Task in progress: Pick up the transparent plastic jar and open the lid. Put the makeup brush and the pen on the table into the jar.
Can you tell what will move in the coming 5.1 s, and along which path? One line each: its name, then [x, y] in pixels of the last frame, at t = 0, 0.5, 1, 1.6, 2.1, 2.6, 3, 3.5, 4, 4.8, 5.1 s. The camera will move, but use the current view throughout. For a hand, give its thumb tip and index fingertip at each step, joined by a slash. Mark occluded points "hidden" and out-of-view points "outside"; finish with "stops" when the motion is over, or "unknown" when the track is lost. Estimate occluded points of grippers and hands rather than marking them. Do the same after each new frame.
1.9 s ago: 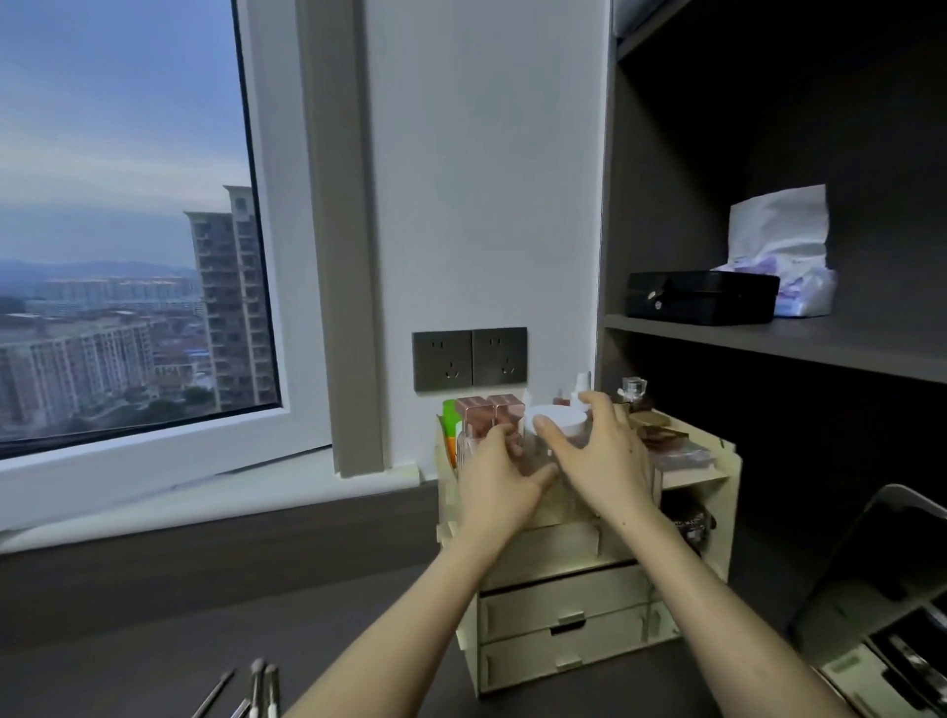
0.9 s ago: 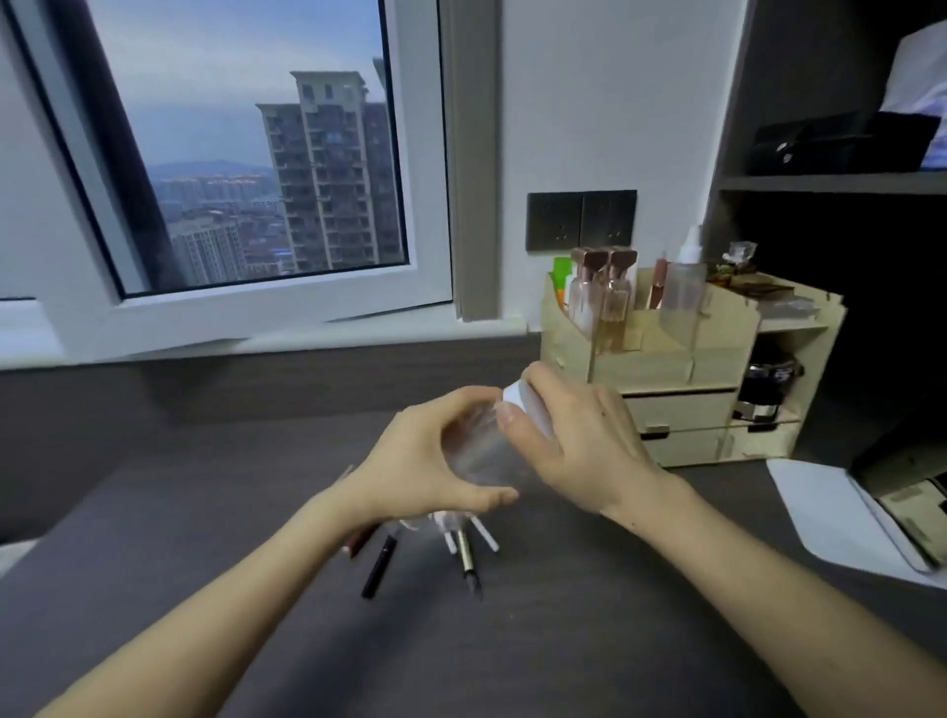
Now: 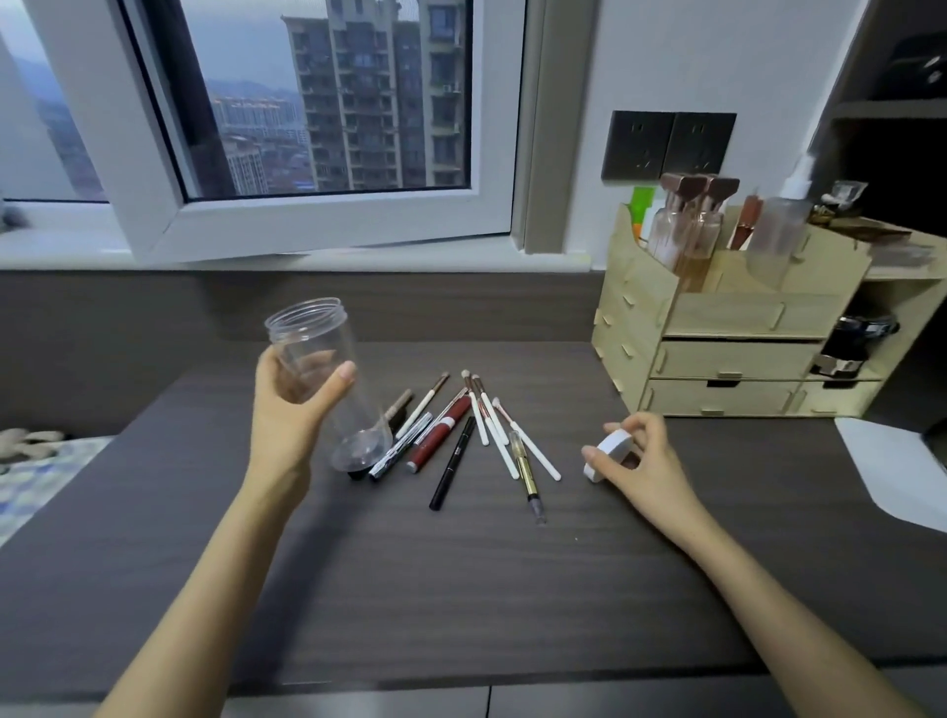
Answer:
transparent plastic jar: [331, 388] [347, 395] [368, 405] [377, 445] [314, 385] [316, 394] [330, 402] [316, 394] [309, 392] [323, 402] [309, 391]
white round jar lid: [608, 453] [600, 477] stops
gold pen with clear cap: [527, 477] [527, 477] [535, 468] [377, 458] hidden hidden hidden hidden hidden hidden hidden
red cosmetic tube with white band: [440, 432] [440, 432] [440, 432] [440, 432] [440, 432] [418, 416] [286, 351] [283, 404] [276, 400] [287, 406] [280, 389]
shiny silver cosmetic tube: [400, 446] [400, 446] [400, 446] [400, 446] [400, 446] [400, 446] [400, 446] [400, 446] [387, 446] [340, 391] [319, 410]
left hand: [354, 366]/[316, 341] [390, 397]/[337, 338] [401, 444]/[357, 357] [401, 461]/[369, 390] [345, 401]/[279, 344] [343, 410]/[285, 353] [352, 416]/[302, 359] [338, 412]/[282, 359] [337, 410]/[276, 357] [345, 414]/[300, 359] [337, 411]/[273, 356]
right hand: [581, 453]/[618, 432] [580, 471]/[596, 444] [528, 449]/[531, 416] [408, 446]/[399, 437] [441, 402]/[459, 389] [438, 407]/[443, 402] [355, 356]/[375, 318] [409, 432]/[392, 427] [410, 428]/[401, 436] [321, 380]/[338, 384] [375, 361]/[380, 382]

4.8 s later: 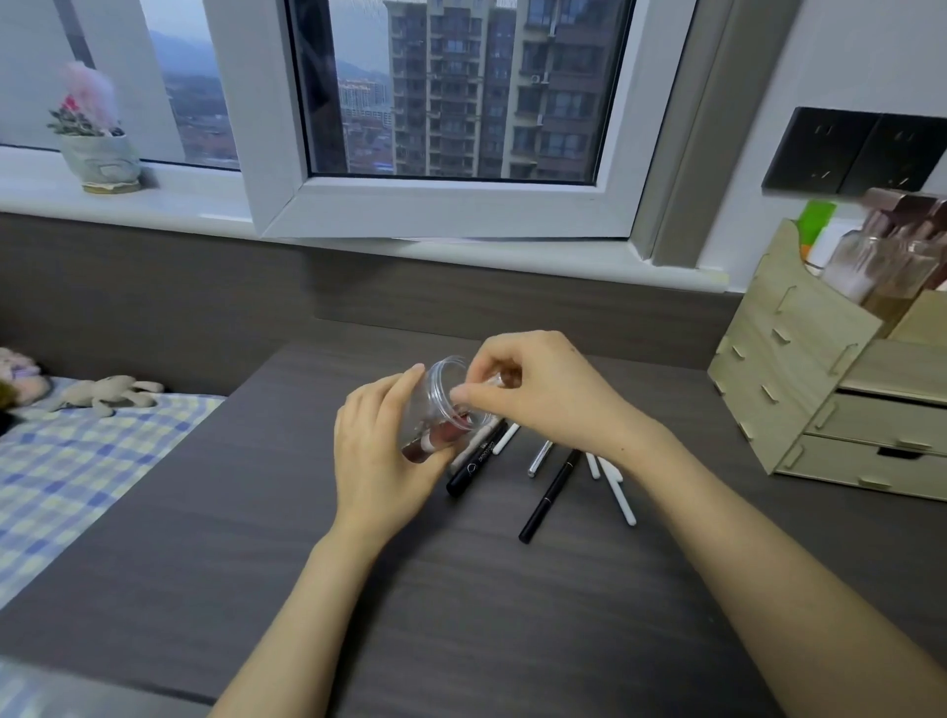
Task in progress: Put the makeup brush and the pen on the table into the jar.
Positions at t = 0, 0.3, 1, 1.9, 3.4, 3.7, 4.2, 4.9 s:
transparent plastic jar: [438, 412] [423, 396] [422, 396] [415, 393] [409, 392] [410, 394] [436, 403] [455, 417]
red cosmetic tube with white band: [441, 434] [413, 408] [396, 407] [430, 404] [414, 393] [406, 392] [428, 403] [481, 422]
shiny silver cosmetic tube: [466, 407] [430, 418] [429, 416] [425, 415] [420, 417] [422, 417] [445, 428] hidden
thick black mascara tube: [476, 459] [476, 459] [507, 409] [404, 425] [395, 424] [394, 425] [415, 438] [434, 450]
slim black eyeliner pen: [550, 496] [550, 496] [550, 496] [546, 501] [418, 399] [417, 398] [443, 407] [477, 410]
beige cosmetic pencil: [469, 434] [469, 434] [469, 434] [469, 434] [469, 434] [461, 442] [525, 316] [469, 416]
left hand: [460, 429]/[420, 361] [448, 422]/[392, 353] [447, 422]/[391, 354] [451, 419]/[393, 354] [436, 422]/[381, 354] [437, 424]/[382, 354] [464, 435]/[411, 360] [482, 450]/[435, 368]
right hand: [452, 393]/[468, 400] [497, 373]/[495, 396] [529, 419]/[509, 402] [575, 467]/[557, 468] [515, 395]/[485, 378] [512, 433]/[505, 438] [602, 339]/[579, 331] [529, 368]/[508, 379]

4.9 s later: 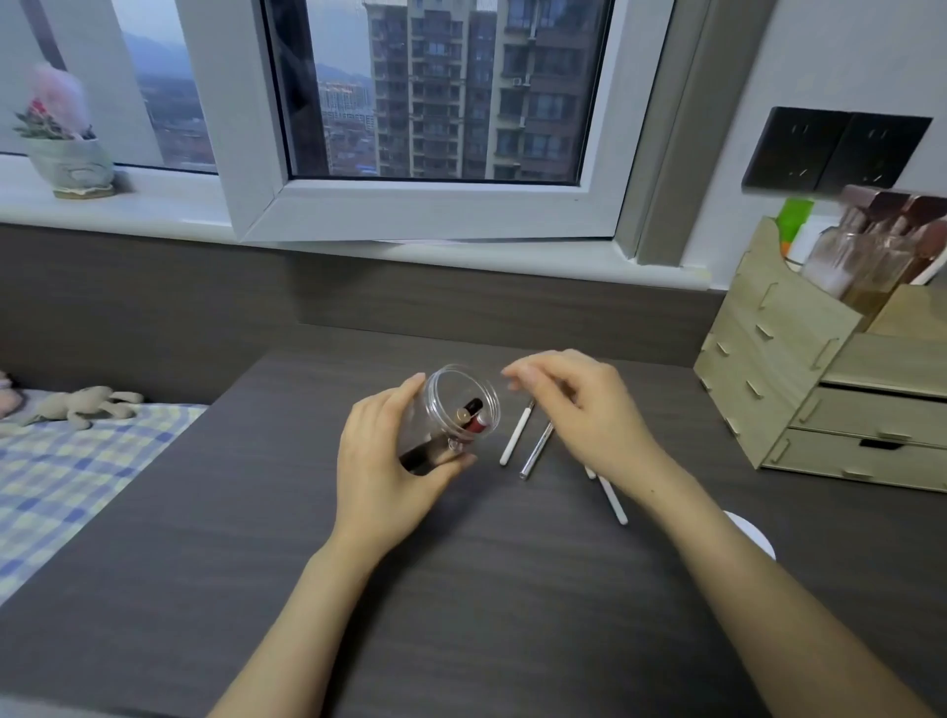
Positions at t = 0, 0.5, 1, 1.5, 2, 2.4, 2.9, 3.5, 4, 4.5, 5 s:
red cosmetic tube with white band: [469, 429] [462, 418] [472, 424] [464, 419] [455, 414] [459, 415] [461, 417] [463, 419] [460, 415] [472, 423] [469, 419]
slim black eyeliner pen: [466, 413] [457, 403] [467, 408] [458, 401] [448, 394] [453, 393] [455, 395] [459, 397] [455, 394] [469, 401] [464, 397]
beige cosmetic pencil: [456, 423] [444, 413] [445, 411] [439, 410] [431, 409] [435, 407] [440, 407] [447, 407] [445, 401] [457, 411] [448, 410]
thin silver makeup brush: [539, 449] [532, 459] [543, 349] [471, 416] hidden hidden hidden hidden hidden hidden hidden
long white makeup brush: [604, 465] [604, 465] [604, 465] [626, 478] [636, 484] [629, 395] [448, 406] [441, 398] [437, 394] [451, 401] hidden
white makeup brush: [591, 438] [591, 438] [591, 438] [591, 438] [591, 438] [591, 438] [591, 438] [591, 438] [602, 417] [518, 328] [426, 419]
left hand: [472, 454]/[422, 372] [464, 448]/[411, 367] [471, 454]/[423, 370] [491, 467]/[447, 380] [469, 448]/[417, 369] [472, 450]/[418, 367] [485, 460]/[438, 377] [477, 454]/[428, 368] stops
right hand: [518, 370]/[497, 381] [589, 462]/[578, 462] [594, 372]/[573, 357] [468, 422]/[469, 410] [592, 429]/[607, 447] [635, 360]/[629, 358] [457, 379]/[440, 378] [596, 426]/[599, 420] [613, 415]/[611, 416] [541, 306]/[550, 297] [567, 369]/[555, 378]

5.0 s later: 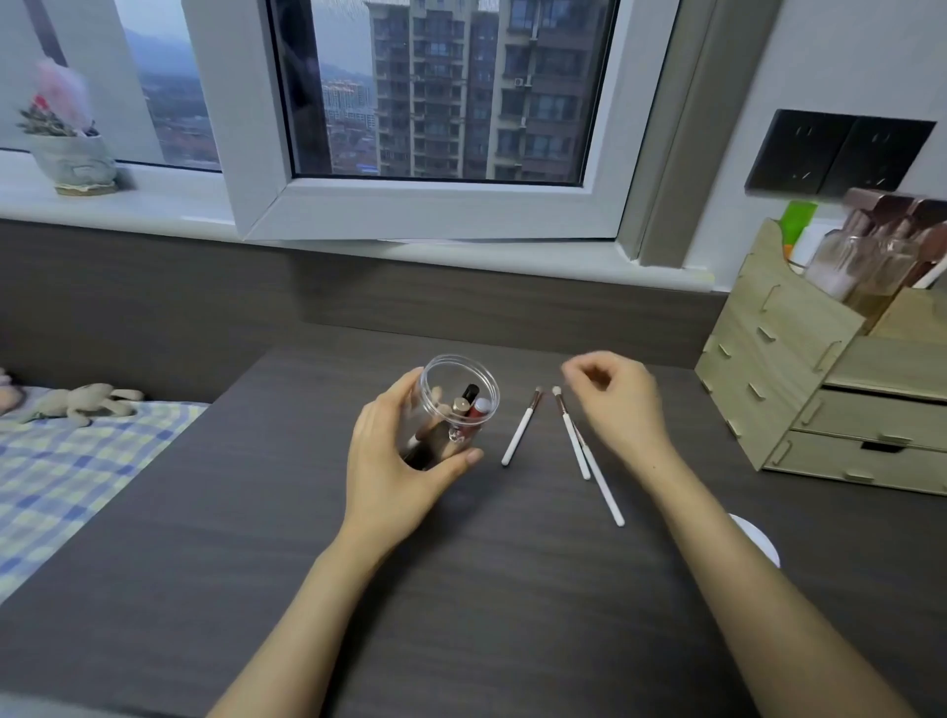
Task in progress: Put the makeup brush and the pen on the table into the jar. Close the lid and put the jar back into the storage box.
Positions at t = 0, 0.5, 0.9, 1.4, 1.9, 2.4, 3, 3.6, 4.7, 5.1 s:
transparent plastic jar: [444, 415] [441, 413] [448, 415] [450, 418] [438, 410] [447, 415] [448, 414] [410, 408] [445, 441] [463, 442]
white round jar lid: [758, 540] [758, 540] [758, 540] [758, 540] [758, 540] [758, 540] [758, 540] [758, 540] [758, 540] [772, 555]
red cosmetic tube with white band: [472, 419] [469, 418] [476, 421] [479, 422] [465, 413] [475, 420] [473, 422] hidden [461, 452] [482, 454]
slender white makeup brush: [601, 481] [630, 471] [589, 323] [455, 413] hidden hidden hidden hidden hidden hidden
white makeup brush with fluffy tip: [571, 434] [571, 434] [571, 434] [571, 434] [581, 435] [584, 298] [469, 383] [412, 384] [452, 392] [471, 393]
white makeup brush with brown tip: [522, 426] [522, 426] [522, 426] [522, 426] [522, 426] [522, 426] [522, 426] [544, 380] [422, 430] [445, 432]
left hand: [481, 456]/[432, 366] [480, 456]/[429, 366] [484, 459]/[437, 363] [485, 460]/[435, 365] [477, 452]/[427, 366] [483, 459]/[436, 365] [485, 455]/[432, 362] [453, 434]/[398, 368] [479, 456]/[438, 381] [500, 454]/[462, 389]
right hand: [570, 370]/[558, 379] [617, 448]/[624, 455] [598, 299]/[606, 295] [533, 341]/[512, 354] [578, 419]/[582, 403] [585, 290]/[602, 281] [530, 339]/[511, 357] [547, 364]/[545, 357] [598, 442]/[606, 425] [670, 511]/[677, 476]

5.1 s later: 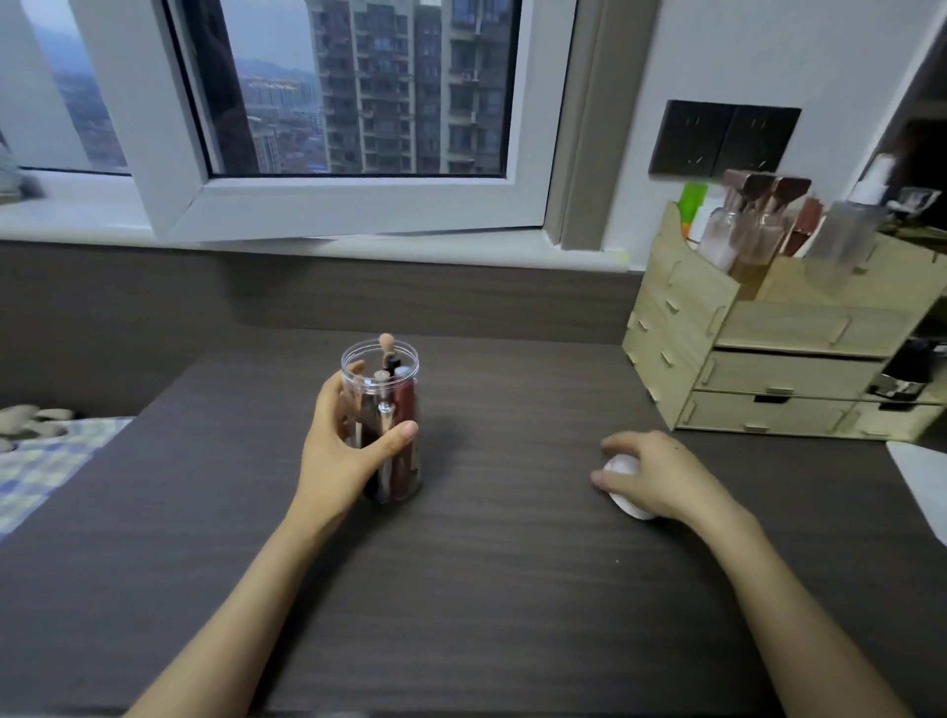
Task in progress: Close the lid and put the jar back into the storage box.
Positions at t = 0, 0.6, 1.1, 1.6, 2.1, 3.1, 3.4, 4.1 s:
transparent plastic jar: [383, 422] [456, 437] [458, 438] [458, 438] [455, 439] [838, 223] [852, 226] [824, 234]
white round jar lid: [630, 486] [459, 331] [406, 339] [419, 354] [408, 348] outside outside [914, 131]
red cosmetic tube with white band: [402, 432] [472, 439] [471, 444] [471, 440] [465, 460] [847, 228] [848, 231] [815, 234]
left hand: [418, 430]/[382, 373] [487, 444]/[454, 375] [484, 443]/[448, 371] [486, 442]/[448, 370] [487, 442]/[451, 375] [783, 217]/[841, 148] [783, 197]/[863, 140] [773, 191]/[832, 139]
right hand: [588, 472]/[597, 440] [470, 365]/[506, 354] [449, 397]/[466, 352] [484, 312]/[483, 272] [436, 392]/[461, 316] [779, 260]/[853, 207] [782, 258]/[857, 216] [765, 256]/[847, 235]

